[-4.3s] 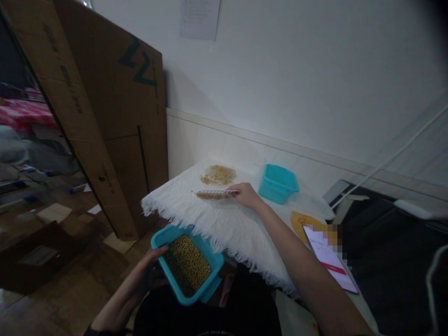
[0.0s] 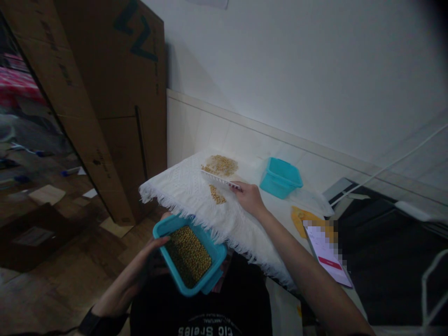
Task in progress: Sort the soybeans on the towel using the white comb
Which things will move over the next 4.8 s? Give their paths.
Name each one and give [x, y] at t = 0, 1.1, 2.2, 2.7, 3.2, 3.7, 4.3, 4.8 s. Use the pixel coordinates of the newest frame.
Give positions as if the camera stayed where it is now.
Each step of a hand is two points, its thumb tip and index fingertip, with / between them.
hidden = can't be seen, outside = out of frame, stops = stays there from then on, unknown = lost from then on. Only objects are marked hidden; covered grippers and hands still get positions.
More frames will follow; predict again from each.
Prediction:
white plastic comb: [221, 180] [247, 207] [251, 212] [244, 209] [236, 220] [255, 206] [252, 212] [248, 208]
right hand: [233, 187]/[226, 184] [260, 212]/[258, 212] [265, 216]/[264, 218] [258, 214]/[256, 214] [252, 226]/[248, 227] [268, 212]/[268, 213] [267, 219]/[265, 220] [258, 214]/[258, 215]

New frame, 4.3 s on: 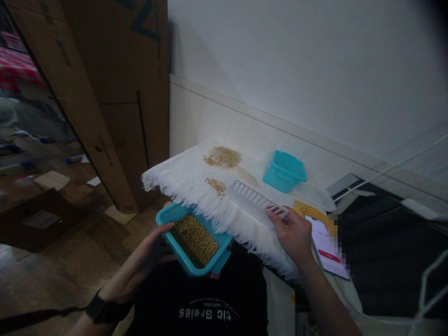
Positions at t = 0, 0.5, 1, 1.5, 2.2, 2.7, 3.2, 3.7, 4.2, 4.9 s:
white plastic comb: [255, 203] [251, 199] [252, 202] [244, 201] [257, 199] [255, 200] [249, 198] [251, 203] [250, 201] [241, 206]
right hand: [270, 210]/[268, 211] [261, 205]/[261, 206] [265, 208]/[264, 210] [258, 207]/[256, 208] [270, 205]/[270, 207] [267, 207]/[267, 209] [262, 203]/[260, 205] [266, 209]/[265, 211] [264, 206]/[262, 208] [257, 210]/[256, 212]

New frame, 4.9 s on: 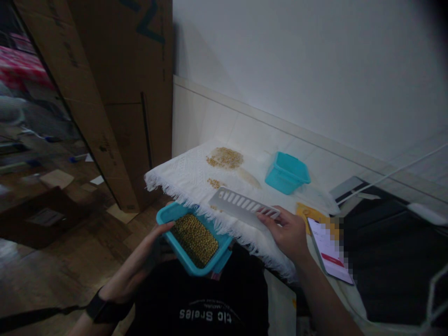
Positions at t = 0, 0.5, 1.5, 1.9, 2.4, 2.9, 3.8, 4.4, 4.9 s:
white plastic comb: [243, 207] [251, 197] [242, 194] [234, 195] [257, 193] [257, 197] [252, 198] [243, 198] [240, 199]
right hand: [259, 211]/[258, 213] [263, 202]/[263, 203] [254, 199]/[254, 199] [248, 201]/[247, 201] [268, 199]/[267, 201] [268, 203]/[268, 205] [263, 204]/[263, 206] [255, 203]/[255, 204] [253, 206]/[252, 207]

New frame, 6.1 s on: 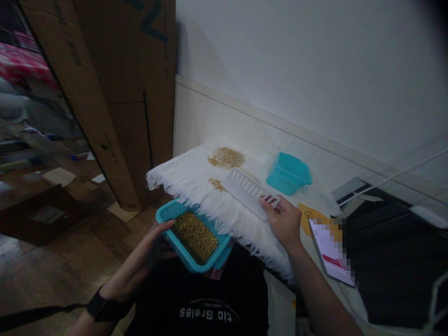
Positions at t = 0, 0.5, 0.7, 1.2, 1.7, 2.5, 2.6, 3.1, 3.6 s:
white plastic comb: [250, 194] [248, 198] [246, 198] [244, 199] [239, 198] [238, 198] [245, 193] stops
right hand: [262, 199]/[261, 201] [260, 203]/[260, 204] [259, 204]/[258, 205] [257, 204]/[255, 206] [251, 203]/[250, 205] [251, 206]/[250, 208] [255, 201]/[254, 202] stops

